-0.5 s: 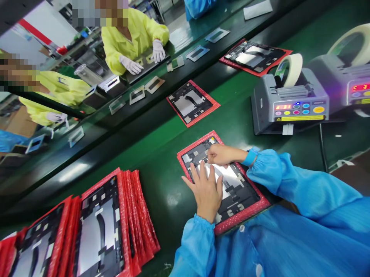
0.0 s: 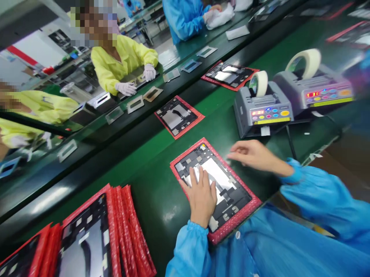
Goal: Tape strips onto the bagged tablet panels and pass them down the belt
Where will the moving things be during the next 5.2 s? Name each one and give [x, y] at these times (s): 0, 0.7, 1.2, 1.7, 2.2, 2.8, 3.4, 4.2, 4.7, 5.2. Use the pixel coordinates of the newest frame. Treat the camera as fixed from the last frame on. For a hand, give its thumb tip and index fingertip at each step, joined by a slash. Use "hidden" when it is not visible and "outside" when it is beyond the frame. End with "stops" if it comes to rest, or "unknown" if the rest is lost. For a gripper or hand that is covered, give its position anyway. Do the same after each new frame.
tablet panel on red bubble bag: [179, 117] [179, 117] [179, 117] [179, 117] [179, 117] [179, 117] [179, 117] [179, 117] [179, 117] [150, 126]
white tape strip: [265, 131] [265, 131] [262, 135] [225, 169] [224, 169] [225, 168] [223, 167] [223, 166] hidden hidden
left hand: [212, 184]/[207, 172] [210, 184]/[207, 171] [210, 184]/[208, 171] [227, 187]/[227, 178] [228, 185]/[227, 176] [228, 182]/[227, 172] [228, 181]/[227, 170] [226, 169]/[226, 183] [217, 165]/[216, 176] [135, 135]/[136, 138]
right hand: [231, 158]/[234, 157] [274, 129]/[276, 137] [266, 137]/[274, 142] [223, 166]/[230, 169] [224, 167]/[229, 171] [225, 168]/[228, 172] [222, 165]/[225, 168] [225, 162]/[227, 166] [227, 160]/[230, 167] [226, 161]/[222, 161]

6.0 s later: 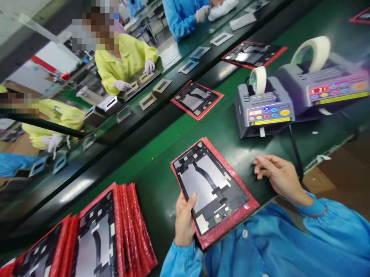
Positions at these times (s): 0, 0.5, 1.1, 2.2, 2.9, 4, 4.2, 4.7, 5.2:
white tape strip: [262, 132] [262, 133] [194, 168] hidden hidden [194, 166] stops
white tape strip: hidden hidden [266, 132] [265, 131] [221, 170] [223, 167] stops
left hand: [195, 194]/[191, 184] [202, 202]/[196, 193] [208, 183]/[201, 171] [206, 182]/[206, 168] [215, 181]/[216, 177] [225, 182]/[228, 176] [225, 182]/[228, 176] [225, 182]/[227, 175] [228, 181]/[226, 170]
right hand: [260, 159]/[257, 160] [266, 136]/[266, 137] [199, 167]/[203, 168] [275, 128]/[278, 135] [229, 169]/[227, 173] [223, 165]/[228, 169] [223, 165]/[227, 169] [222, 166]/[227, 169] [222, 163]/[224, 166]

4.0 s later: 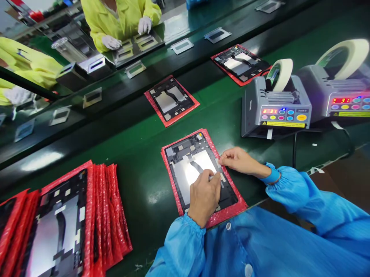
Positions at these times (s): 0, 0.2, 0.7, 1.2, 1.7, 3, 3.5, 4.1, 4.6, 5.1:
tablet panel on red bubble bag: [172, 100] [172, 100] [172, 100] [172, 100] [172, 100] hidden hidden [172, 138] [200, 185] [200, 181]
white tape strip: [269, 134] [269, 134] [269, 134] [269, 134] [269, 134] [269, 134] [269, 134] [269, 134] [270, 135] [203, 161]
left hand: [219, 180]/[222, 174] [219, 180]/[222, 173] [218, 180]/[221, 173] [222, 179]/[221, 167] [218, 167]/[217, 171] unknown
right hand: [219, 162]/[223, 166] [219, 162]/[222, 166] [218, 163]/[222, 167] [218, 160]/[219, 162] [218, 158]/[220, 161] [220, 154]/[216, 158] [218, 156]/[215, 162] [245, 150]/[241, 155] [272, 137]/[271, 140] [207, 164]/[211, 165]

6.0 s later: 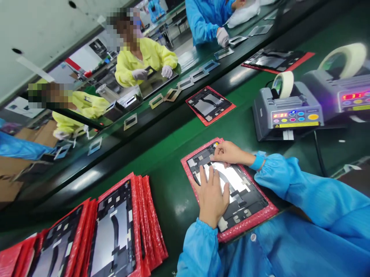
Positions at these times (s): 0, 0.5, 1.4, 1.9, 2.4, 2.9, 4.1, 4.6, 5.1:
tablet panel on red bubble bag: [210, 105] [210, 105] [210, 105] [210, 105] [210, 105] [210, 105] [210, 105] [210, 105] [185, 115]
white tape strip: [288, 135] [288, 135] [242, 165] [241, 166] [240, 166] [239, 166] [238, 162] hidden hidden
left hand: [228, 183]/[220, 170] [226, 181]/[221, 167] [247, 186]/[247, 177] [245, 184]/[247, 178] [243, 182]/[245, 177] [246, 179]/[244, 171] [243, 169]/[241, 180] [202, 139]/[199, 147] [172, 122]/[171, 125]
right hand: [209, 160]/[215, 160] [303, 131]/[305, 140] [241, 164]/[244, 169] [240, 166]/[244, 170] [240, 165]/[243, 170] [243, 168]/[240, 170] [239, 158]/[241, 162] [242, 158]/[241, 162] [240, 158]/[236, 160]

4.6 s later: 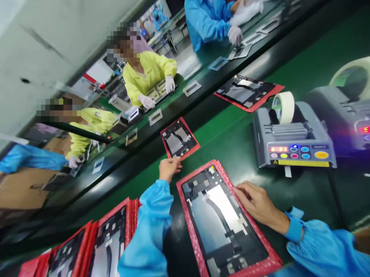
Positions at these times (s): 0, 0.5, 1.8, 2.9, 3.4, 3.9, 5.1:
tablet panel on red bubble bag: [180, 139] [177, 138] [219, 216] stops
white tape strip: [288, 172] [288, 172] [295, 173] [202, 191] hidden hidden [203, 192]
white tape strip: hidden hidden hidden [288, 174] [288, 174] [292, 169] [236, 200]
left hand: [195, 161]/[193, 170] [167, 140]/[167, 142] [218, 247]/[219, 230] [213, 214]/[211, 198] [205, 208]/[200, 191] [203, 205]/[196, 188] [237, 224]/[239, 212]
right hand: [237, 187]/[237, 191] [235, 187]/[231, 188] [295, 180]/[298, 182] [206, 192]/[210, 193] [308, 178]/[309, 176] [294, 168]/[307, 178] [235, 200]/[241, 204]

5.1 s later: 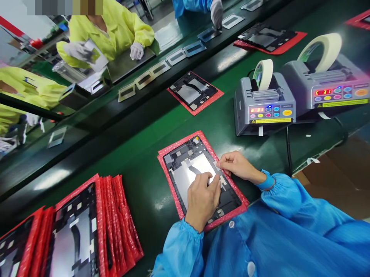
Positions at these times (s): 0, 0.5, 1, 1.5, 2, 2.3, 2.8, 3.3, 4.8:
tablet panel on red bubble bag: [195, 92] [195, 92] [195, 92] [195, 92] [195, 92] [195, 92] [195, 92] [178, 92] [203, 185]
white tape strip: [261, 131] [261, 131] [261, 131] [261, 131] [261, 131] [261, 131] [261, 131] [261, 131] [204, 160]
left hand: [218, 185]/[219, 175] [220, 182]/[220, 170] [220, 181]/[220, 171] [215, 175]/[217, 177] [218, 167]/[215, 179] [218, 166]/[215, 176] [177, 126]/[175, 134] [169, 104]/[165, 105] [203, 188]/[200, 175]
right hand: [216, 166]/[221, 169] [217, 167]/[220, 170] [215, 163]/[220, 166] [216, 160]/[220, 161] [219, 155]/[221, 158] [221, 154]/[222, 158] [219, 156]/[219, 162] [219, 153]/[220, 160] [210, 162]/[216, 165]

